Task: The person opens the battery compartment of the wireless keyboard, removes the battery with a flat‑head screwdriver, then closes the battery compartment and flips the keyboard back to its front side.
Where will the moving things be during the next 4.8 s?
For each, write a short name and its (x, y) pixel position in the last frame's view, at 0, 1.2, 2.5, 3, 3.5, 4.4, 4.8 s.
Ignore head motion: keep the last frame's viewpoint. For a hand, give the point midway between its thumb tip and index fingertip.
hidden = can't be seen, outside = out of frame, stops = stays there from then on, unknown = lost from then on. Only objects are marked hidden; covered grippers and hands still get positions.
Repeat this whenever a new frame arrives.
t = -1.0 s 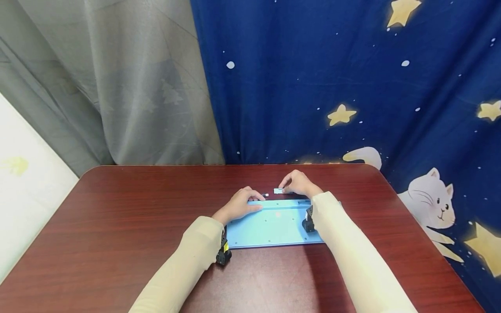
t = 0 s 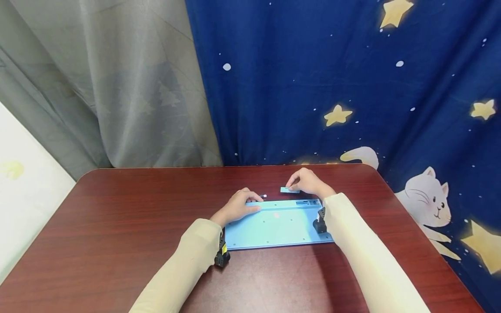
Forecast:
small light blue battery cover: (290, 190) (299, 195) (308, 202) stops
right hand: (285, 189) (295, 194) (303, 202) stops

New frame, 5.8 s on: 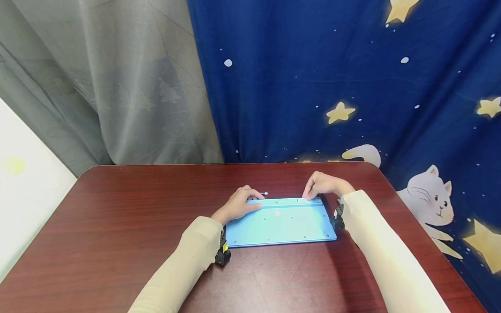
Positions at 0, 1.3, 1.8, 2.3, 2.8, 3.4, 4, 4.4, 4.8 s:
left hand: (258, 203) (259, 203) (257, 203) (249, 205) (233, 214) (226, 224) (227, 223) stops
right hand: (303, 198) (303, 199) (303, 198) (309, 203) (316, 209) (317, 218) stops

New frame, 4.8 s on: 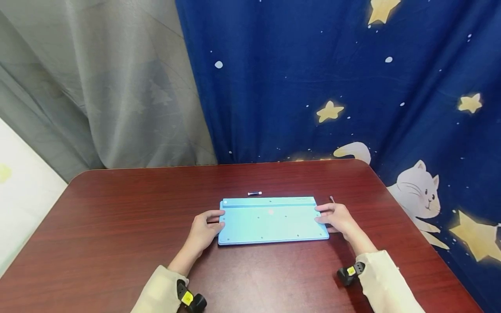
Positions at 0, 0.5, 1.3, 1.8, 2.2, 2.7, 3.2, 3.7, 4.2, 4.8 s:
light blue wireless keyboard: (272, 220) (272, 217) (269, 216) (269, 214) (269, 211) (266, 208) (267, 206) (268, 203) (268, 201) (269, 195)
left hand: (219, 219) (217, 217) (223, 212) (223, 209) (222, 203) (217, 200) (217, 199) (218, 197) (219, 194) (222, 179)
right hand: (311, 215) (312, 213) (311, 210) (310, 209) (310, 208) (303, 207) (295, 209) (276, 220) (269, 218) (270, 210)

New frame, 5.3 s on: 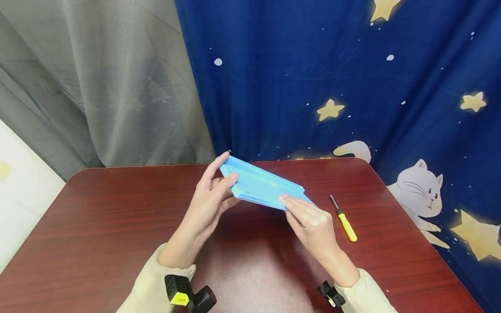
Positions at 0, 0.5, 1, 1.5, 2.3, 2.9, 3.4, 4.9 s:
light blue wireless keyboard: (268, 189) (266, 182) (275, 181) (278, 182) (283, 175) (286, 174) (295, 169) (301, 166)
left hand: (228, 165) (233, 153) (246, 148) (257, 154) (260, 176) (255, 188) (250, 198) (241, 199)
right hand: (278, 205) (280, 200) (284, 195) (287, 193) (291, 185) (293, 181) (303, 177) (309, 178)

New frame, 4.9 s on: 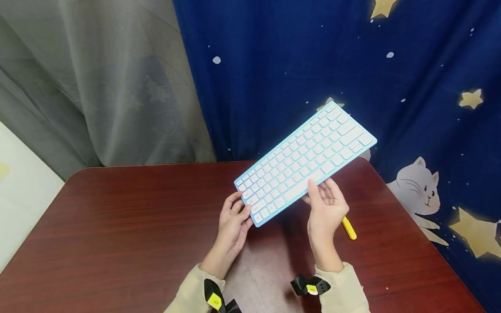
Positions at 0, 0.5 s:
light blue wireless keyboard: (301, 165) (286, 168)
left hand: (241, 199) (226, 198)
right hand: (310, 177) (321, 174)

